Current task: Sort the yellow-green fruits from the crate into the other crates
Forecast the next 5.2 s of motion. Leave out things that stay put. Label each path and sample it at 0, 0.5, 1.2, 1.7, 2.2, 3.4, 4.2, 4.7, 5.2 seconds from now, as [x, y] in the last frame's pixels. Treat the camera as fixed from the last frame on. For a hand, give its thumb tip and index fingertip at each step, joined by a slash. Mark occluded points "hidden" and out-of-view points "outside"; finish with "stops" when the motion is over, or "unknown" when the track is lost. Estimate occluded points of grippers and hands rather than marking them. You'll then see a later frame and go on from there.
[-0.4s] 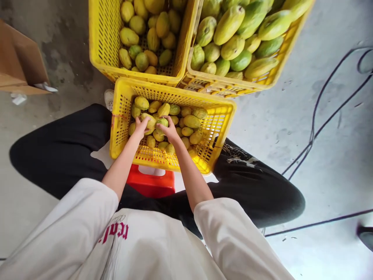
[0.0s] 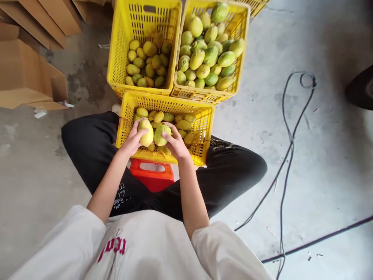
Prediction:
yellow mango: [146, 132] [149, 144] [153, 147] [154, 146] [153, 147] [153, 148] [154, 148] [149, 143] [149, 144]
yellow-green mango: [162, 135] [169, 151] [171, 147] [169, 145] [166, 147] [167, 146] [169, 148] [165, 142] [166, 144]
left hand: [148, 129]/[146, 119] [143, 133]/[150, 130] [154, 134]/[154, 132] [152, 136]/[152, 132] [158, 140]/[153, 134] [160, 140]/[153, 138] [159, 140]/[152, 137] [148, 138]/[144, 135] [148, 137]/[145, 135]
right hand: [159, 132]/[163, 126] [174, 144]/[170, 142] [171, 141]/[172, 138] [169, 140]/[171, 137] [161, 145]/[167, 138] [164, 143]/[169, 136] [170, 143]/[172, 139] [169, 141]/[170, 136] [168, 137]/[167, 136]

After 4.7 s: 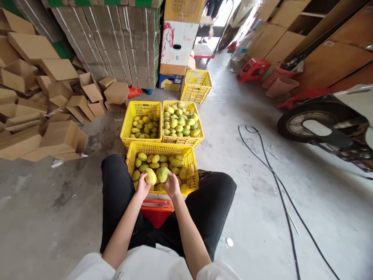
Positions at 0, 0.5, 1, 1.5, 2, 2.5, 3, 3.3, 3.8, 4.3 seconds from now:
left hand: [150, 171]/[146, 170] [150, 170]/[147, 170] [145, 174]/[143, 173] [148, 172]/[152, 173] [143, 170]/[146, 170] [144, 169]/[150, 167] [147, 169]/[156, 166] [146, 170]/[152, 167] [145, 171]/[150, 168] [148, 171]/[152, 166]

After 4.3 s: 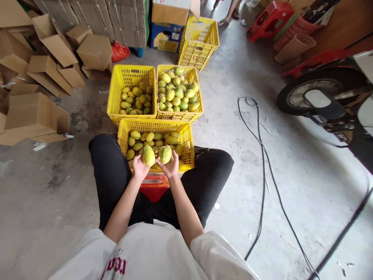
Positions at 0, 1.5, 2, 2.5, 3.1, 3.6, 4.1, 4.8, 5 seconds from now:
yellow mango: [149, 156] [147, 156] [145, 156] [139, 158] [149, 155] [143, 156] [140, 156] [148, 156] [143, 155]
left hand: [142, 152]/[146, 146] [143, 150]/[147, 148] [139, 151]/[145, 146] [136, 152]/[139, 148] [143, 150]/[147, 148] [137, 152]/[141, 144] [134, 151]/[138, 145] [142, 149]/[148, 146] [136, 150]/[143, 145]
right hand: [168, 150]/[166, 145] [166, 150]/[164, 146] [167, 150]/[161, 146] [160, 151]/[160, 149] [168, 148]/[165, 147] [164, 149]/[161, 149] [163, 150]/[160, 147] [162, 153]/[164, 148] [166, 151]/[164, 147]

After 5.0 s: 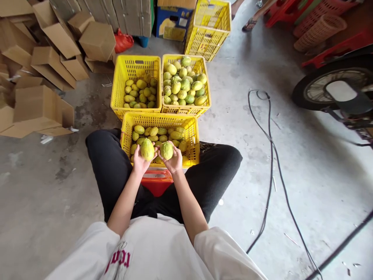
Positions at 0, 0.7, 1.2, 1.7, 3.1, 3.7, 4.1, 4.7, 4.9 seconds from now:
right hand: [170, 146]/[169, 142] [165, 147]/[163, 143] [174, 143]/[170, 141] [168, 141]/[164, 139] [164, 147]/[167, 145] [165, 150]/[164, 146] [162, 149]/[162, 144] [171, 147]/[167, 140] [167, 146]/[166, 140]

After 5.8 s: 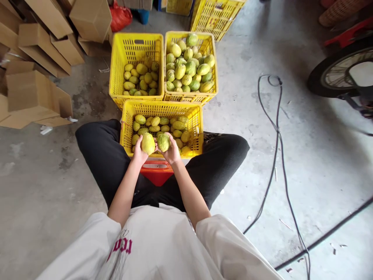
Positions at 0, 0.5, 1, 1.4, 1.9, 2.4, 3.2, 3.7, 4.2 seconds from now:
yellow mango: [148, 144] [156, 139] [151, 142] [148, 141] [149, 141] [156, 141] [150, 143] [151, 140] [155, 142]
yellow-green mango: [163, 142] [170, 138] [166, 140] [165, 139] [165, 140] [170, 141] [166, 141] [168, 139] [170, 139]
left hand: [143, 133]/[150, 135] [151, 134]/[153, 130] [147, 135]/[149, 131] [143, 137]/[146, 131] [143, 134]/[150, 131] [152, 134]/[152, 134] [147, 136]/[149, 135] [145, 134]/[150, 131] [152, 134]/[154, 134]
right hand: [166, 135]/[166, 135] [174, 135]/[170, 134] [165, 136]/[165, 133] [171, 137]/[168, 132] [166, 134]/[165, 134] [174, 133]/[169, 133] [165, 136]/[166, 135] [173, 135]/[168, 130] [168, 136]/[170, 130]

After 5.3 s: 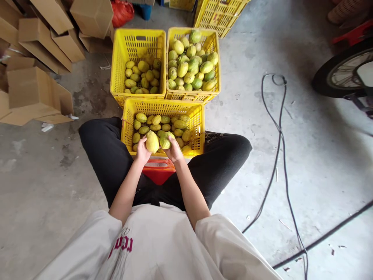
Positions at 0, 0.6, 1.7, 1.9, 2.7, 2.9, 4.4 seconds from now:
left hand: [149, 137]/[148, 133] [155, 136]/[153, 134] [149, 137]/[147, 134] [149, 137]/[149, 133] [157, 134]/[155, 126] [158, 135]/[157, 129] [152, 134]/[156, 131]
right hand: [165, 133]/[166, 135] [170, 136]/[170, 133] [159, 141]/[161, 136] [164, 136]/[165, 135] [172, 133]/[166, 130] [169, 134]/[165, 130] [173, 133]/[170, 132]

